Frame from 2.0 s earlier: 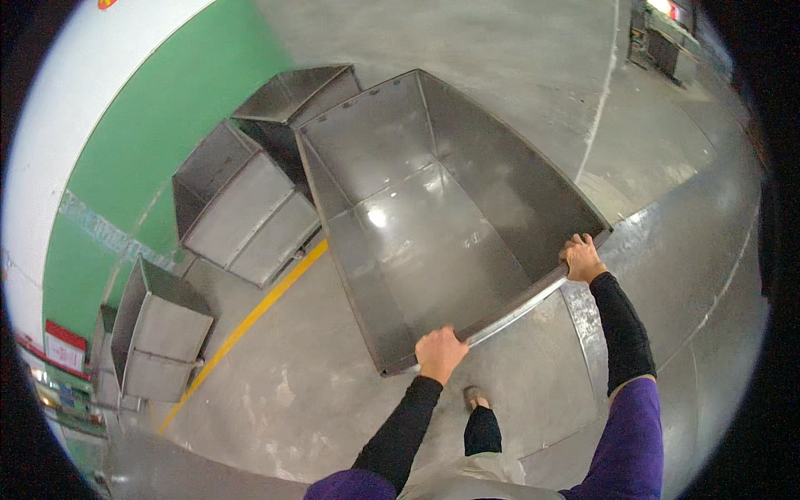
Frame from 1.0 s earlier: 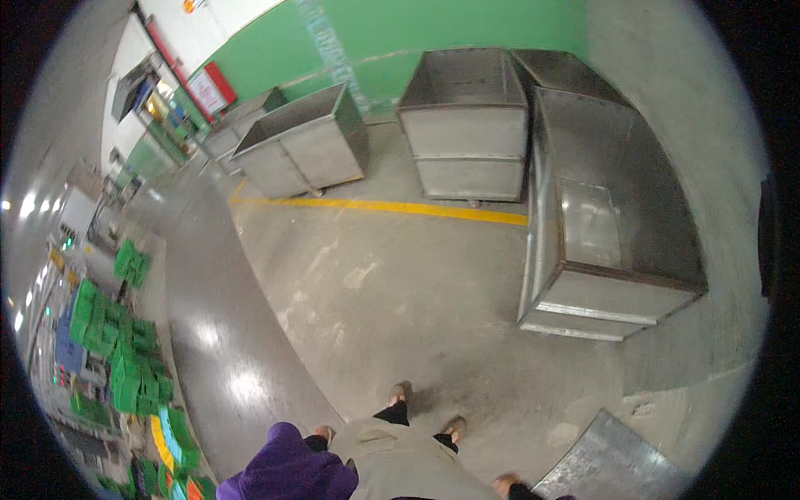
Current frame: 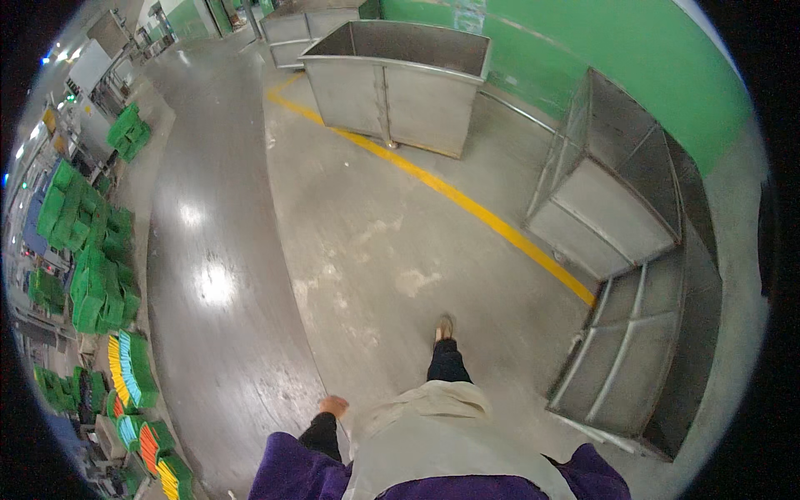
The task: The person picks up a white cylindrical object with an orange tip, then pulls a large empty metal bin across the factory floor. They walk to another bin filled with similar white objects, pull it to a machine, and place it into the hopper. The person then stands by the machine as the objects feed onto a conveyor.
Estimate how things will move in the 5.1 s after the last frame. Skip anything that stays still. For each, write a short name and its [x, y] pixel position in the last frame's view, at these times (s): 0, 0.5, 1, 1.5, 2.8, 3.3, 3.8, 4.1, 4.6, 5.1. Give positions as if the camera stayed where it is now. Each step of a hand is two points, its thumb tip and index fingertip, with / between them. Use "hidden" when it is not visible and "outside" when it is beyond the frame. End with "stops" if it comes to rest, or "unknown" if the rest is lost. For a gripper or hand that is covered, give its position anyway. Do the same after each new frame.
left hand: [345, 407]/[342, 406] [331, 282]/[327, 288] [263, 219]/[265, 225] [231, 137]/[233, 138] [249, 54]/[250, 55] [270, 26]/[271, 32] [277, 15]/[271, 25] [277, 17]/[275, 22] [272, 24]/[269, 28] [263, 22]/[264, 25]
right hand: [509, 415]/[510, 416] [449, 204]/[450, 204] [349, 167]/[352, 172] [290, 89]/[293, 91] [289, 34]/[291, 36] outside outside/[337, 2] outside/[337, 3] [336, 4]/[341, 2] outside/[327, 3]

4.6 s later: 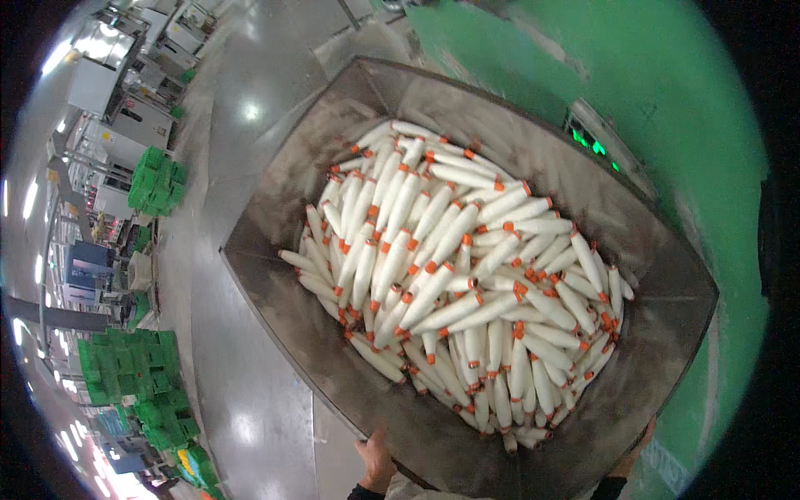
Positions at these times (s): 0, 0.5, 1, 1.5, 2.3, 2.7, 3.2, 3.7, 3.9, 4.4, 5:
metal wheeled bin of white yarn bobbins: [462, 275] [463, 277] [446, 283] [421, 243] [403, 220] [436, 255] [453, 281] [491, 289] [506, 295] [530, 348] [520, 330]
left hand: [380, 424]/[370, 426] [339, 390]/[345, 384] [442, 481]/[408, 463] [485, 466]/[480, 463] [464, 435]/[441, 442] [460, 455]/[428, 462] [485, 477]/[454, 488] outside outside outside outside
right hand: [632, 430]/[651, 413] [637, 412]/[629, 397] [603, 422]/[639, 395] [633, 309]/[630, 282] [612, 287]/[618, 248] [611, 315]/[629, 278] [628, 382]/[650, 353] [639, 426]/[653, 405] [642, 435]/[660, 418] [640, 457]/[652, 446] [639, 451]/[652, 440]

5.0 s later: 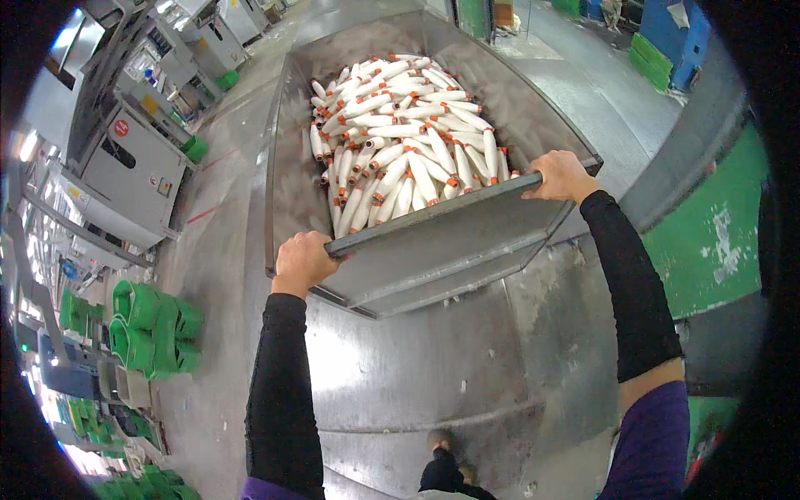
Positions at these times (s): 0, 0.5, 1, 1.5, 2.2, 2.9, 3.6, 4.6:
metal wheeled bin of white yarn bobbins: [412, 162] [394, 146] [358, 81] [357, 95] [369, 124] [332, 102] [300, 119] [272, 121]
left hand: [352, 259]/[328, 255] [325, 240]/[304, 235] [295, 170]/[276, 170] [296, 155]/[279, 155] [288, 188]/[269, 184] [282, 193]/[266, 190] [269, 198]/[259, 194] [236, 210]/[234, 205]
right hand: [527, 199]/[543, 183] [495, 184]/[513, 169] [452, 116]/[465, 105] [443, 107]/[454, 94] [447, 141]/[457, 124] [432, 139]/[442, 126] [390, 158]/[403, 146] [319, 175]/[331, 162]

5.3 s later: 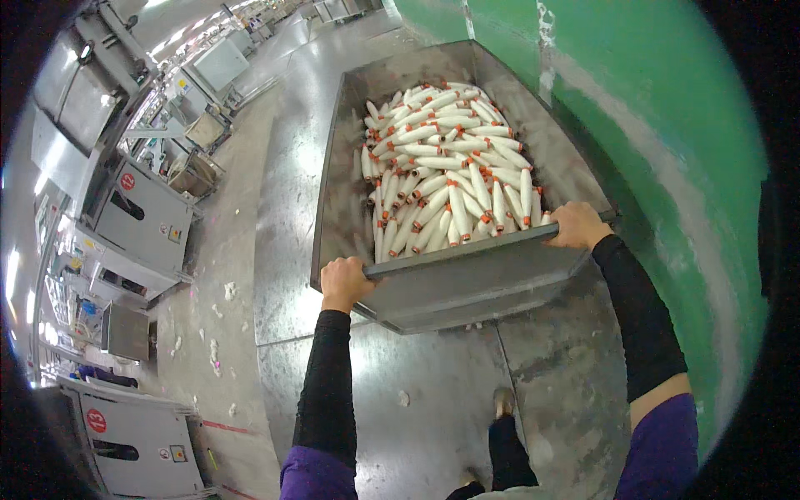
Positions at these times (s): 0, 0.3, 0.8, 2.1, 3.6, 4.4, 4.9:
metal wheeled bin of white yarn bobbins: [450, 187] [425, 189] [385, 163] [317, 184] [321, 263] [411, 258] [440, 264]
left hand: [384, 276]/[360, 269] [355, 282]/[333, 274] [320, 258]/[304, 248] [280, 272]/[270, 267] [282, 338]/[281, 329] [422, 337]/[415, 335] [440, 351]/[435, 346]
right hand: [549, 242]/[560, 225] [523, 247]/[537, 232] [495, 222]/[508, 208] [444, 238]/[459, 220] [412, 314]/[418, 303] [510, 260]/[507, 254] [530, 267]/[527, 262]

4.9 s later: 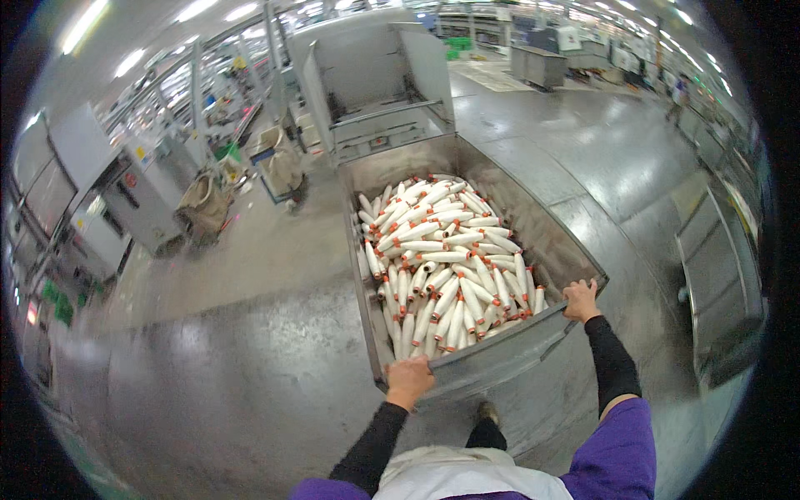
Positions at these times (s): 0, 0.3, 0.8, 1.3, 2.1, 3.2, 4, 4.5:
metal wheeled bin of white yarn bobbins: [452, 265] [489, 318] [433, 329] [433, 329] [433, 329] [433, 329] hidden hidden
left hand: [424, 374]/[420, 367] [437, 415]/[419, 396] unknown
right hand: [568, 307]/[565, 301] [568, 354]/[580, 316] unknown

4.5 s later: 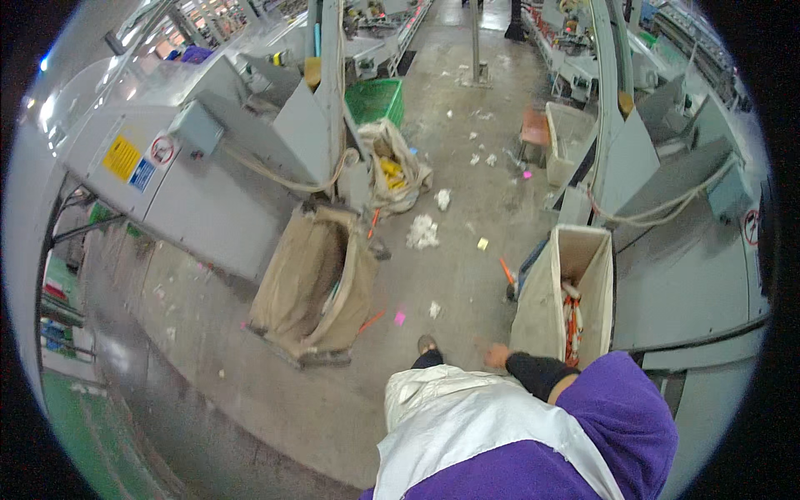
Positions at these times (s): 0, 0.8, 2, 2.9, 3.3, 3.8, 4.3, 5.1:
left hand: [388, 425]/[388, 431] [438, 179]/[435, 186] [498, 64]/[496, 66] [570, 39]/[571, 40] [599, 17]/[598, 12] [585, 5]/[582, 1] [588, 11]/[586, 9] [586, 2]/outside
right hand: [483, 362]/[487, 360] [531, 181]/[533, 185] [587, 63]/[593, 65] [619, 58]/[625, 49] [617, 55]/[621, 48] [615, 53]/[617, 50] [611, 55]/[614, 52] [609, 51]/[611, 47]

